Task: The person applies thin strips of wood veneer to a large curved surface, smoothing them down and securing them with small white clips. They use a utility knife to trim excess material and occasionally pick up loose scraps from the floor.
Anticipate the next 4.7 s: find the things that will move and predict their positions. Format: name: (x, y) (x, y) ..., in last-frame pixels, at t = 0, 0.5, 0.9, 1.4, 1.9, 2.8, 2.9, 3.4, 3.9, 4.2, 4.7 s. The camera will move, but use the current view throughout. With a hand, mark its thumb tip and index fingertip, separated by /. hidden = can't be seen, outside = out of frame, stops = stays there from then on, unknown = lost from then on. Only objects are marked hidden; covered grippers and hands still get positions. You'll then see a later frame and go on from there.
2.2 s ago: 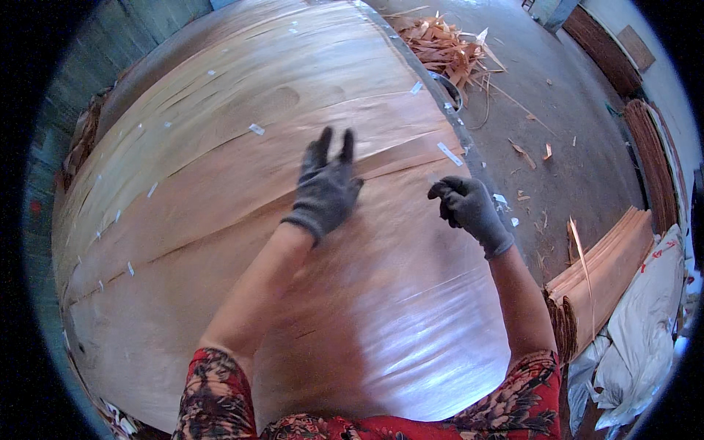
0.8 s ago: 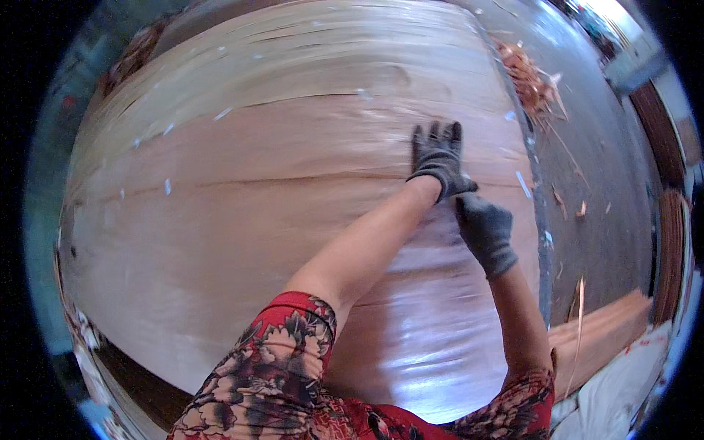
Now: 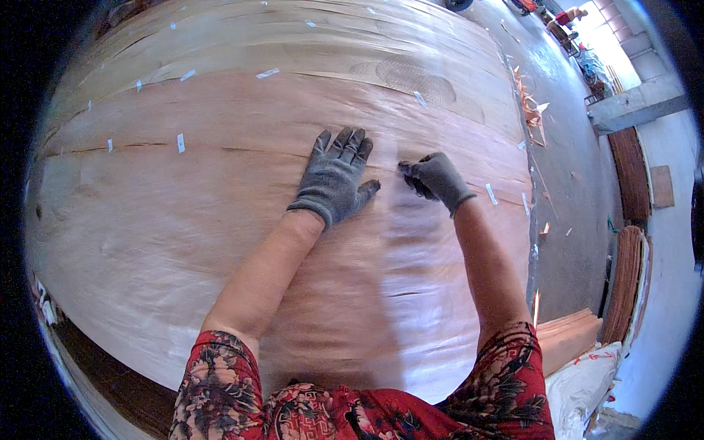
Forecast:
long white perforated tape strip: hidden hidden hidden hidden hidden (510, 219) (510, 219) (510, 219) (510, 219) (503, 214) (523, 199)
short white tape piece: (400, 168) (423, 179) stops
right hand: (401, 163)/(415, 185) (424, 153)/(440, 173) (433, 193)/(437, 189) (422, 314)/(451, 287) (394, 438)/(410, 431) (499, 385)/(506, 376) (503, 376)/(510, 366) (516, 330)/(516, 318) (526, 261)/(524, 253) (508, 225)/(507, 214) (537, 252)/(531, 249)

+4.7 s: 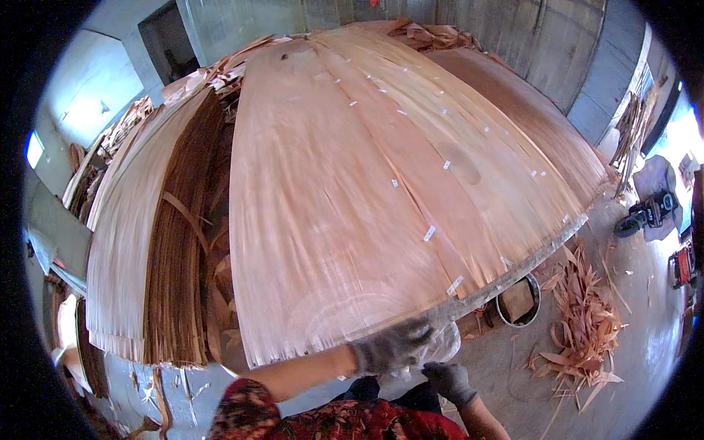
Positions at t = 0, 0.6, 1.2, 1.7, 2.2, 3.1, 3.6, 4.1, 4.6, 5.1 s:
long white perforated tape strip: (471, 330) (506, 336) (521, 306) (495, 312) (467, 336) (487, 274) (494, 243) (470, 230) (478, 239) (483, 234)
left hand: (413, 364)/(428, 335) (486, 354)/(493, 318) (508, 308)/(500, 313) (461, 326)/(454, 330) (459, 358)/(453, 361) (505, 314)/(497, 313) (411, 230)/(396, 209) (393, 196)/(360, 175) (399, 181)/(377, 158) (411, 178)/(393, 161)
right hand: (427, 373)/(427, 366) (522, 326)/(525, 310) (528, 322)/(533, 303) (498, 324)/(502, 310) (487, 353)/(481, 327) (510, 314)/(500, 310) (454, 209)/(454, 214) (408, 193)/(417, 194) (418, 190)/(425, 189) (458, 202)/(458, 207)

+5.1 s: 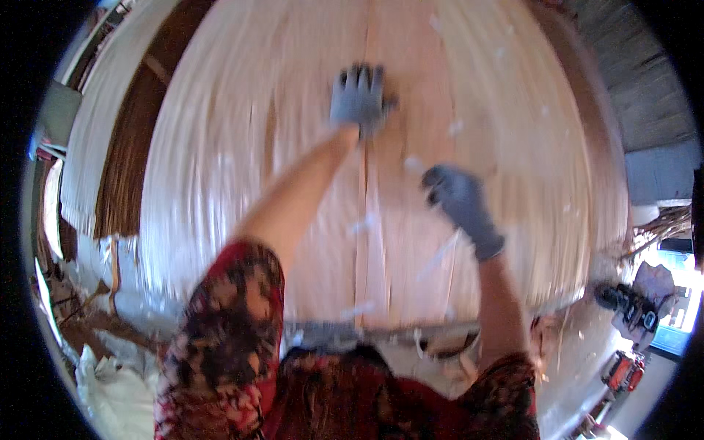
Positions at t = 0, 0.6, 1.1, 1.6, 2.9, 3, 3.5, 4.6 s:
long white perforated tape strip: (442, 253) (484, 320) (501, 366) (471, 403) (524, 406) (524, 406) hidden (491, 423)
left hand: (395, 99)/(380, 65) (387, 273)/(396, 239) (384, 261)/(392, 230) (428, 344)/(441, 321) (522, 401)/(523, 400) (520, 409)/(521, 408) (505, 427)/(505, 426) (493, 438)/(494, 434)
right hand: (437, 180)/(433, 184) (541, 323)/(534, 322) (538, 375)/(534, 371) (470, 411)/(462, 409) outside outside outside (503, 394)/(507, 391)

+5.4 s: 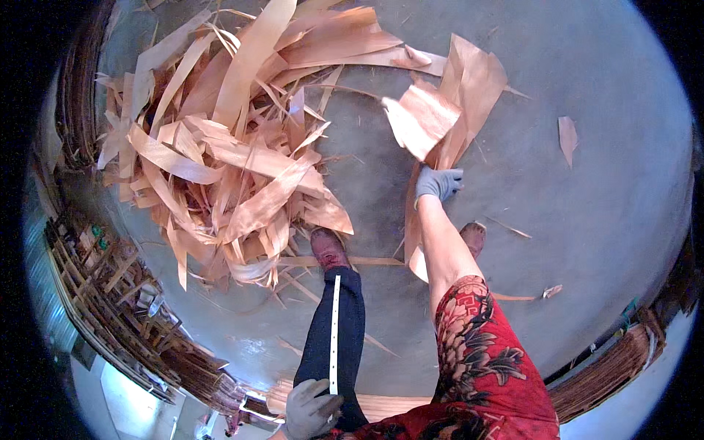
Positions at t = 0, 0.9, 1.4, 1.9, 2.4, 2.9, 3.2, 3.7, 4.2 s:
long white perforated tape strip: (334, 333) (316, 394) (310, 412) (322, 412) (338, 410) (338, 357) (314, 372) (281, 391) (319, 424)
bunch of veneer offcut strips: (449, 126) (530, 252) (537, 359) (514, 197) (305, 85) (334, 122) (533, 158) (423, 112) (196, 363)
left hand: (337, 410)/(339, 398) outside (316, 434)/(320, 433) (335, 418)/(336, 415) outside/(336, 439) (333, 435)/(339, 427) (299, 430)/(304, 433) (297, 423)/(303, 418) (333, 437)/(329, 433)
right hand: (426, 166)/(455, 173) (572, 327)/(589, 304) (574, 402)/(577, 383) (548, 199)/(545, 183) (286, 63)/(279, 53) (326, 100)/(331, 102) (583, 226)/(584, 217) (526, 216)/(536, 179) (216, 377)/(203, 353)

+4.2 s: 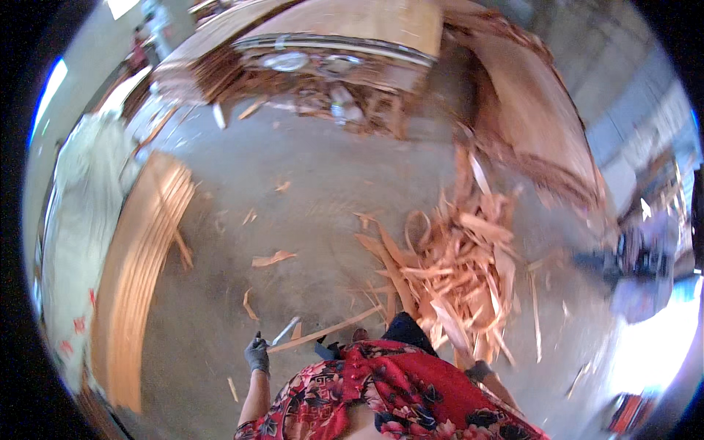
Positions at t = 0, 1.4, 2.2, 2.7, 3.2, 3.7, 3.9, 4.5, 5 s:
long white perforated tape strip: (285, 331) (172, 198) (163, 111) (193, 67) (234, 25) (260, 15) (263, 10) outside outside
bunch of veneer offcut strips: (456, 335) hidden (231, 90) (245, 63) (274, 41) (298, 11) (307, 1) outside outside
left hand: (262, 341)/(259, 333) (158, 199)/(160, 199) (164, 105)/(165, 104) (186, 67)/(188, 66) (234, 22)/(235, 22) (250, 12)/(251, 13) (263, 7)/(264, 8) outside outside
right hand: (436, 330)/(443, 324) (255, 160)/(265, 161) (225, 95)/(232, 97) (238, 69)/(246, 71) (264, 44)/(269, 48) (295, 14)/(301, 14) (304, 3)/(311, 3) outside outside

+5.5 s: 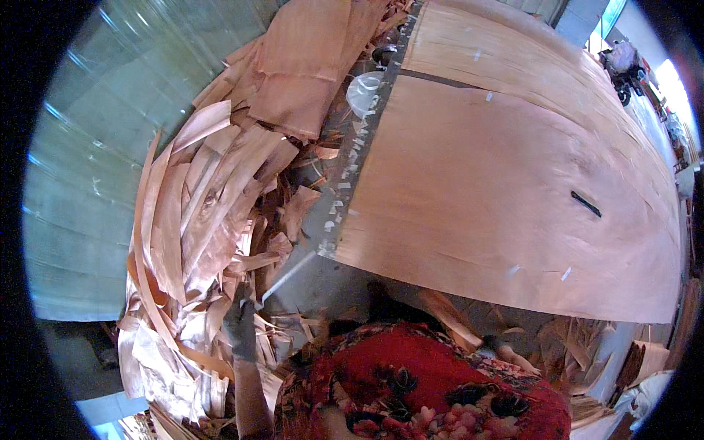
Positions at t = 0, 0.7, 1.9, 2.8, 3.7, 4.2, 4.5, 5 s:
long white perforated tape strip: (288, 275) (327, 204) hidden hidden hidden hidden hidden hidden
bunch of veneer offcut strips: (451, 319) (445, 345) (496, 376) (510, 322) (447, 209) (464, 204) (461, 207) (422, 140)
black utility knife: (586, 203) (586, 203) (586, 203) (586, 203) (586, 203) (583, 221) (580, 205) (385, 262)
left hand: (250, 305)/(240, 287) (344, 178)/(347, 169) (399, 204)/(411, 179) (518, 296)/(519, 296) (441, 154)/(439, 129) (451, 181)/(454, 150) (454, 178)/(452, 144) (406, 112)/(416, 98)
right hand: (473, 342)/(478, 337) (432, 392)/(441, 394) (458, 390)/(464, 396) (456, 370)/(471, 368) (531, 322)/(538, 318) (590, 216)/(594, 221) (571, 213)/(571, 210) (372, 276)/(382, 270)

